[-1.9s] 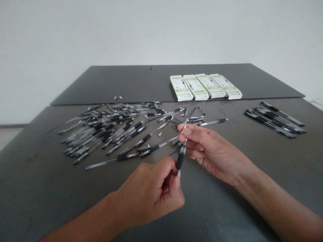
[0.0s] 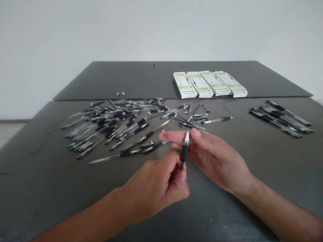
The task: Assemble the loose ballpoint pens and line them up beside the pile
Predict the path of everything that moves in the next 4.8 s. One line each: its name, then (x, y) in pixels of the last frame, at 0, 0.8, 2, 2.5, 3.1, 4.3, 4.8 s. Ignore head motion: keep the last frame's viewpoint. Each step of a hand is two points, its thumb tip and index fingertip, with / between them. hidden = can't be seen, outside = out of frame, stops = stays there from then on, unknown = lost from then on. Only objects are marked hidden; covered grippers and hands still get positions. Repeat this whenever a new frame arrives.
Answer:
black-grip ballpoint pen: (184, 160) (188, 165) (186, 167) (191, 173) (189, 169) hidden (194, 178)
silver cone pen tip: (187, 138) (193, 143) (190, 146) (198, 150) (194, 145) hidden (214, 158)
clear and black pen cap: hidden hidden hidden hidden hidden (147, 150) (184, 127)
left hand: (182, 174)/(179, 176) (184, 178)/(182, 182) (183, 177)/(181, 186) (189, 179)/(183, 190) (189, 180)/(182, 188) outside/(209, 232) (184, 188)/(183, 204)
right hand: (193, 127)/(167, 135) (204, 131)/(168, 137) (194, 145)/(171, 149) (195, 150)/(175, 152) (189, 152)/(177, 156) (144, 144)/(146, 144) (186, 128)/(178, 117)

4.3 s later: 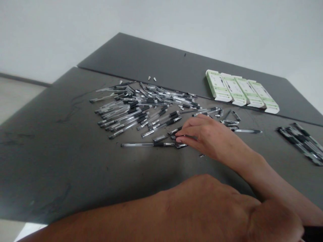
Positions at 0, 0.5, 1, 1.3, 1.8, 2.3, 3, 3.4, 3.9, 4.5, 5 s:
black-grip ballpoint pen: hidden (251, 190) (222, 179) (218, 176) (220, 176) (233, 175) (231, 174) (228, 162) (305, 146) (296, 149) (302, 148)
silver cone pen tip: hidden (285, 176) (239, 163) (234, 159) (236, 161) hidden hidden hidden hidden hidden hidden
clear and black pen cap: (181, 145) (243, 135) (264, 144) (266, 147) (269, 147) (251, 157) (248, 158) (245, 146) hidden hidden hidden
left hand: outside (244, 197)/(246, 213) (228, 185)/(226, 196) (228, 183)/(223, 194) (228, 182)/(226, 195) (230, 183)/(227, 193) (228, 179)/(222, 190) (243, 173)/(219, 187) (248, 171)/(227, 162) (229, 170)/(223, 163) (233, 167)/(228, 170)
right hand: (179, 139)/(177, 138) (244, 136)/(229, 121) (269, 141)/(255, 139) (272, 144)/(255, 140) (274, 146)/(259, 139) (268, 151)/(248, 147) (272, 152)/(262, 175) (253, 177)/(245, 163) (301, 148)/(292, 146) (293, 146)/(295, 142) (298, 145)/(301, 142)

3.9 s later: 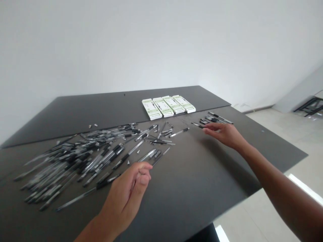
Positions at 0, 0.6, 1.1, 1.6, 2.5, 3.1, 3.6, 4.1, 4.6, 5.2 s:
black-grip ballpoint pen: (207, 128) (215, 128) (215, 127) (212, 129) (212, 129) (212, 129) (212, 129) (212, 129) (212, 129) hidden
capped black ballpoint pen: (145, 157) (145, 157) (145, 157) (145, 157) (142, 160) (139, 158) (131, 152) (140, 154) (145, 160) (225, 134)
left hand: (148, 172)/(151, 170) (151, 176)/(150, 171) (149, 173)/(148, 176) (110, 145)/(109, 155) (138, 167)/(136, 166) (136, 162)/(135, 163) (132, 151)/(131, 160) (137, 161)/(135, 161) (140, 161)/(140, 159) (138, 158)/(137, 152)
right hand: (204, 130)/(204, 130) (212, 127)/(213, 124) (211, 126)/(213, 124) (146, 160)/(146, 157) (159, 163)/(158, 163) (159, 161)/(159, 164) (160, 161)/(159, 164) (160, 163)/(159, 163) (149, 164)/(146, 157) (216, 134)/(217, 134)

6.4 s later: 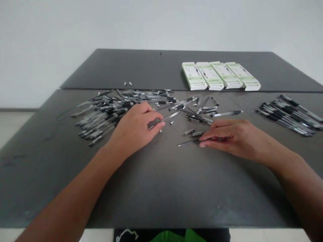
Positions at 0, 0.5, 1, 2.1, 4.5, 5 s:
capped black ballpoint pen: (164, 119) (164, 121) (161, 120) (201, 138) (297, 121) (297, 121)
capped black ballpoint pen: hidden hidden hidden hidden (140, 117) (141, 124)
left hand: (162, 123)/(162, 120) (160, 126)/(159, 123) (156, 123)/(154, 123) (185, 142)/(183, 122) (152, 115)/(151, 111) (152, 123)/(147, 121)
right hand: (203, 147)/(199, 143) (198, 148)/(192, 145) (198, 146)/(193, 146) (211, 140)/(203, 139) (201, 145)/(193, 146) (199, 145)/(194, 146)

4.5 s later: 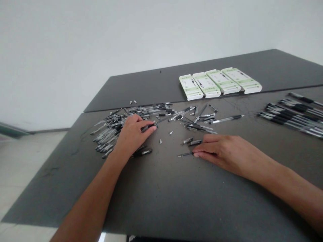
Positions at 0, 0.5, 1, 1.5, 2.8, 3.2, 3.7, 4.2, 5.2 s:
capped black ballpoint pen: (141, 130) (142, 137) (143, 138) (149, 129) (302, 130) (292, 124) (266, 132) hidden hidden
left hand: (154, 127)/(153, 123) (153, 134)/(149, 133) (152, 137)/(150, 137) (160, 129)/(161, 128) (189, 165)/(191, 148) (177, 149)/(177, 141) (152, 127)/(154, 127) (149, 132)/(147, 131) (148, 134)/(145, 134)

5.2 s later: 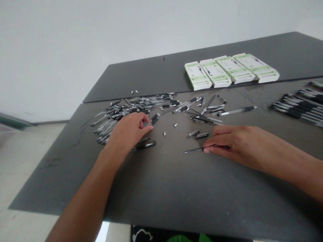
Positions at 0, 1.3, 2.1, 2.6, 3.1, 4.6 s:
clear pen barrel with black grip: (146, 125) (196, 166) (195, 166) (199, 167) (206, 175) (195, 161)
thin ink refill: (203, 149) (292, 105) (290, 106) (244, 125) (232, 163) (216, 141)
silver cone pen tip: (176, 125) (176, 125) (176, 125) (176, 125) (176, 125) (222, 131)
left hand: (151, 126)/(148, 126) (192, 162)/(195, 168) (193, 163)/(195, 170) (195, 166)/(197, 173) (202, 179)/(205, 178) (189, 164)/(194, 168)
right hand: (208, 149)/(205, 152) (281, 110)/(270, 124) (270, 121)/(256, 127) (228, 141)/(226, 142) (213, 125)/(209, 120) (215, 134)/(214, 128)

